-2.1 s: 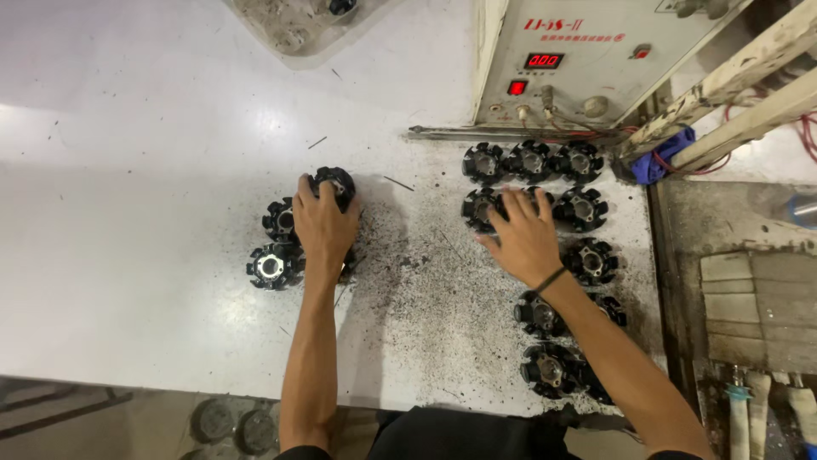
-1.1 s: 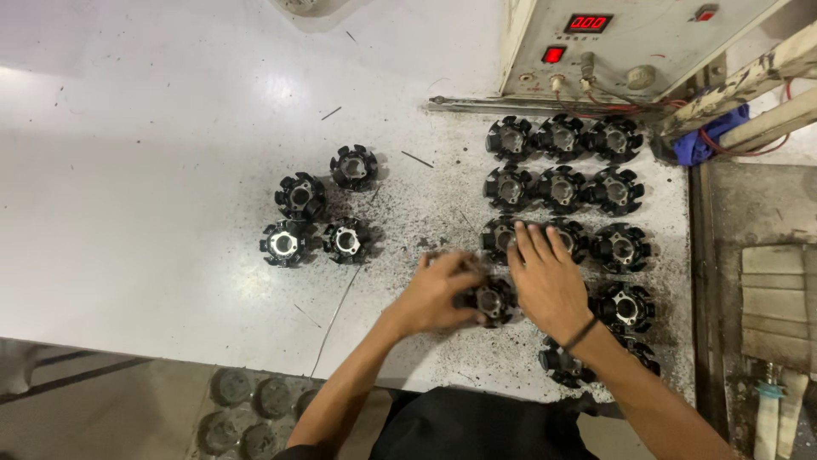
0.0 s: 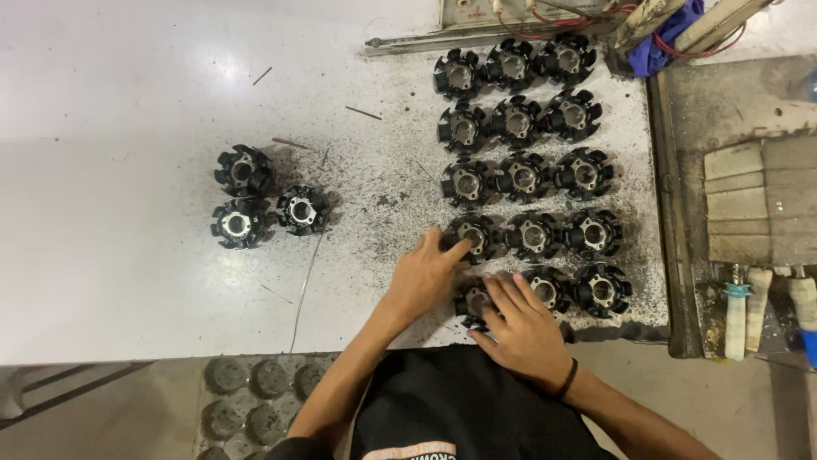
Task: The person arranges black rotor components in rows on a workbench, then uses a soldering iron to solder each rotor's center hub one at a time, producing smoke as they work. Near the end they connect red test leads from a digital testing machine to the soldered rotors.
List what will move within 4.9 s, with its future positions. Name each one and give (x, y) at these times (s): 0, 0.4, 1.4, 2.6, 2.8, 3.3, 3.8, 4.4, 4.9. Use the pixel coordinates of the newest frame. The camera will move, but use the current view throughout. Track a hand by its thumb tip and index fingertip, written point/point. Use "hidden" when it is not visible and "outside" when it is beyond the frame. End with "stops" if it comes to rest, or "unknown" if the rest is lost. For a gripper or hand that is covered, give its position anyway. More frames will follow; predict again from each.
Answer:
black rotor with metal hub: (301, 210) (282, 211) (387, 81) (413, 76) stops
black rotor with metal hub: hidden hidden (399, 144) (415, 134) stops
black rotor with metal hub: (243, 171) (243, 171) (243, 171) (409, 202) (415, 190) stops
black rotor with metal hub: (237, 224) (237, 224) (237, 224) (240, 218) (355, 244) (419, 255) stops
thin solder wire: (306, 284) (306, 284) (306, 284) (306, 284) (304, 294) (300, 321) hidden hidden (582, 325)
left hand: (457, 272)/(467, 243) (316, 219)/(295, 206) (394, 102)/(390, 75) (263, 213)/(220, 221) (368, 275)/(345, 267) (351, 223)/(356, 210) (370, 232)/(377, 224) (611, 305)/(594, 294) (657, 321)/(673, 320)
right hand: (473, 334)/(485, 302) (431, 288)/(434, 257) (370, 171)/(396, 151) (405, 244)/(418, 214) (408, 226)/(422, 198) (406, 290)/(423, 258) (502, 297)/(516, 269) outside outside

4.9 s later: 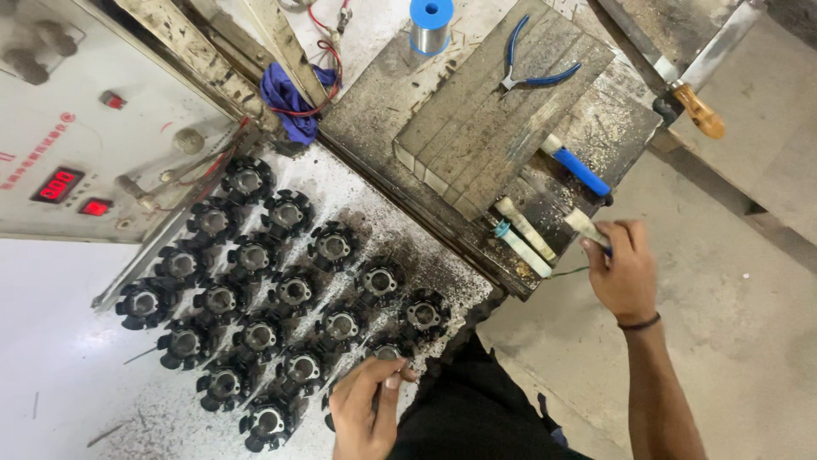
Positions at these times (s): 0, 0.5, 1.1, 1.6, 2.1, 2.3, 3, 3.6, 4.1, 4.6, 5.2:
soldering iron with short blue and cream handle: (587, 229) (539, 305) (672, 229) (571, 144) (568, 150) hidden hidden hidden hidden hidden hidden
soldering iron with long blue handle: (562, 155) (562, 155) (562, 155) (556, 163) (544, 321) (440, 343) (298, 422) (272, 441) (282, 426) (282, 425) (272, 415)
thin solder wire: (406, 369) (417, 364) (429, 358) (443, 370) (361, 439) outside outside outside hidden hidden hidden
left hand: (392, 372)/(399, 362) (478, 344)/(486, 339) (417, 366)/(426, 363) (435, 373)/(444, 369) (457, 367)/(464, 362) (435, 365)/(441, 356) outside outside/(214, 456) outside/(210, 456) outside/(213, 455) outside
right hand: (585, 239)/(597, 226) (549, 313)/(562, 298) (689, 256)/(703, 247) (569, 178)/(580, 168) (551, 332)/(568, 323) (463, 356)/(470, 343) (314, 412)/(306, 397) (296, 437)/(286, 417) (305, 422)/(295, 407) (309, 424)/(295, 406) (298, 409)/(285, 396)

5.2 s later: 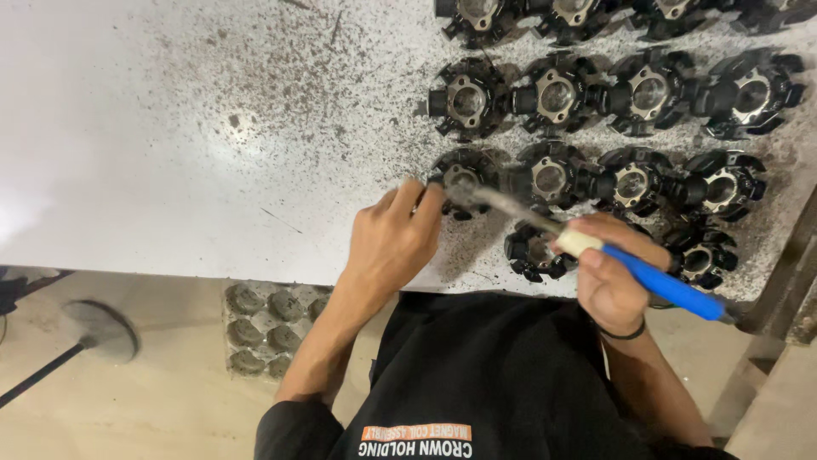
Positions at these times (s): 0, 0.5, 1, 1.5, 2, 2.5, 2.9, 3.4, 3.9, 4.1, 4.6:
soldering iron with long blue handle: (604, 253) (566, 190) (575, 181) (576, 184) (574, 183) (599, 186) (591, 98) (590, 90) (590, 85) stops
thin solder wire: hidden hidden (369, 262) (372, 261) (375, 260) (365, 263) (352, 266) (366, 224) (372, 217) (378, 214) (380, 218)
left hand: (429, 206)/(436, 190) (418, 121)/(442, 97) (428, 121)/(441, 106) (424, 116)/(441, 106) (433, 114)/(441, 103) (440, 117)/(440, 107) outside (437, 3)/outside (441, 0)/(454, 1) (445, 2)/outside (449, 9)/(454, 5)
right hand: (591, 256)/(579, 224) (553, 185)/(552, 158) (558, 173)/(552, 150) (564, 176)/(556, 153) (563, 177)/(557, 152) (597, 175)/(584, 150) (581, 83)/(572, 61) (573, 81)/(570, 54) (580, 73)/(572, 49) stops

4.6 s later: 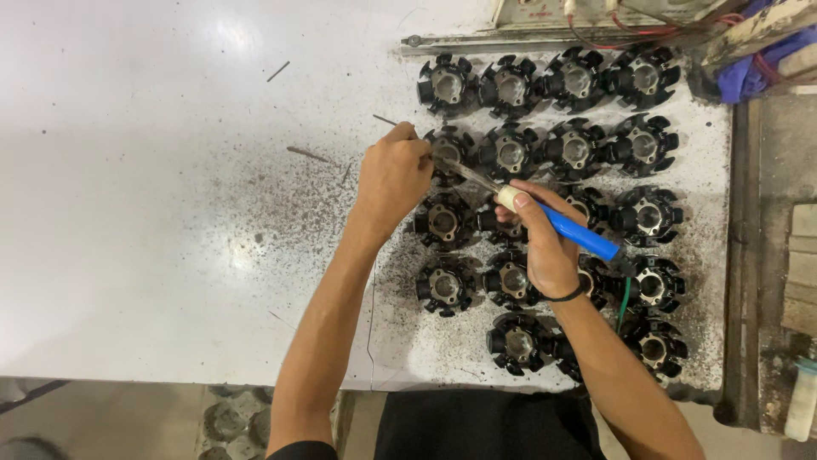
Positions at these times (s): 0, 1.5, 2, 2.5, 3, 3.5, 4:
soldering iron with long blue handle: (529, 206) (537, 127) (532, 125) (537, 115) (543, 114) (543, 115) (552, 117)
thin solder wire: (371, 313) (380, 286) (371, 304) (375, 307) (376, 311) (378, 315) (373, 320)
left hand: (424, 159)/(428, 156) (425, 24)/(439, 12) (420, 89)/(427, 80) (425, 83)/(434, 79) (424, 85)/(436, 78) (424, 85)/(436, 77) (433, 75)/(434, 75)
right hand: (520, 199)/(512, 182) (525, 117)/(517, 99) (516, 118)/(510, 99) (522, 96)/(510, 81) (527, 95)/(516, 81) (526, 95)/(517, 79) (543, 89)/(531, 73)

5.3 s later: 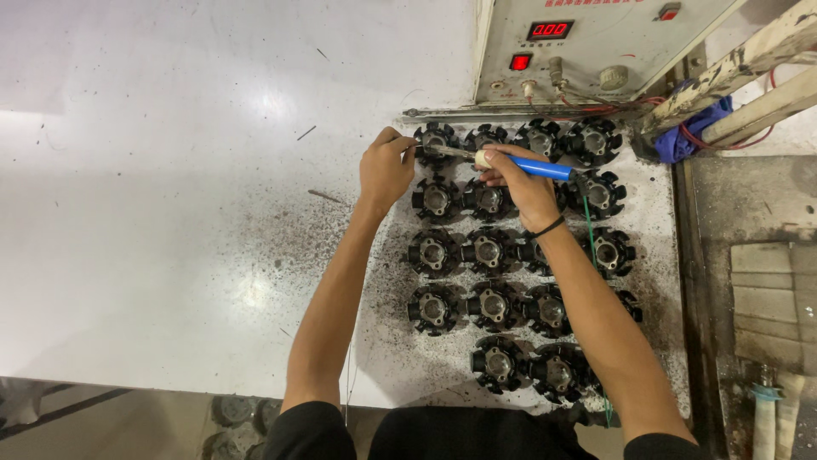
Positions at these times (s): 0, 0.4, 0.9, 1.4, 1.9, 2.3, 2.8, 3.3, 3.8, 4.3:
soldering iron with long blue handle: (503, 161) (507, 160) (505, 161) (568, 152) (569, 180) (570, 171) (569, 174) (567, 175) (591, 175) (563, 240)
thin solder wire: (354, 351) (349, 355) (353, 353) (354, 353) (377, 374) (381, 367) (383, 367) (383, 369) (385, 370) (363, 427)
left hand: (415, 140)/(419, 137) (418, 141)/(423, 140) (418, 140)/(425, 136) (417, 124)/(419, 123) (473, 155)/(481, 147) (475, 145)/(482, 143) (477, 148)/(479, 145) (473, 146)/(480, 144) (476, 145)/(478, 139) (468, 205)/(472, 200)
right hand: (485, 144)/(476, 138) (490, 138)/(477, 133) (488, 141)/(478, 134) (557, 129)/(539, 125) (555, 156)/(547, 147) (553, 150)/(542, 146) (553, 151)/(542, 149) (552, 152)/(541, 147) (578, 153)/(567, 146) (551, 229)/(545, 214)

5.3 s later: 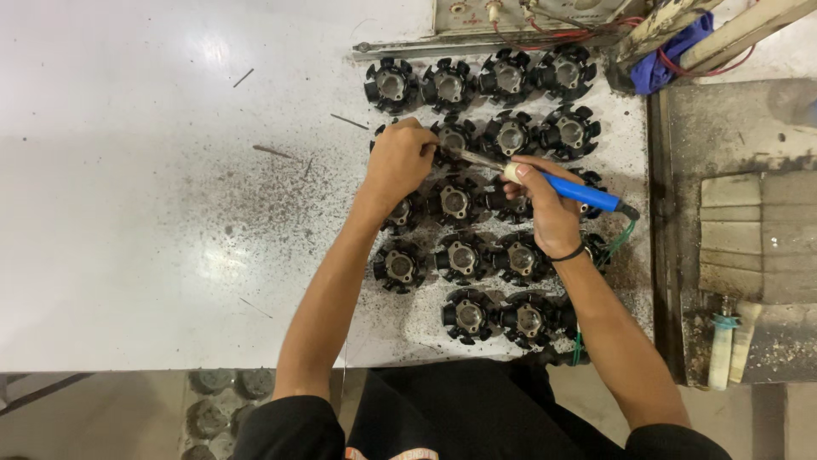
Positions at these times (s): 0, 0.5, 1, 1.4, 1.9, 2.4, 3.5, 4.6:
soldering iron with long blue handle: (532, 178) (531, 175) (563, 182) (534, 248) (533, 244) (535, 245) (540, 320) (540, 318)
thin solder wire: (345, 364) (343, 373) (341, 385) hidden hidden hidden hidden hidden
left hand: (429, 146)/(436, 142) (433, 145)/(436, 142) (421, 147)/(425, 138) (427, 208)/(434, 201) (432, 214)/(436, 207) (431, 213)/(432, 212) (431, 269)/(439, 256) (437, 271)/(444, 260)
right hand: (523, 169)/(513, 158) (524, 165)/(515, 153) (552, 172)/(544, 158) (524, 241)/(520, 226) (523, 238)/(516, 224) (524, 240)/(521, 224) (529, 314)/(526, 296) (527, 312)/(522, 293)

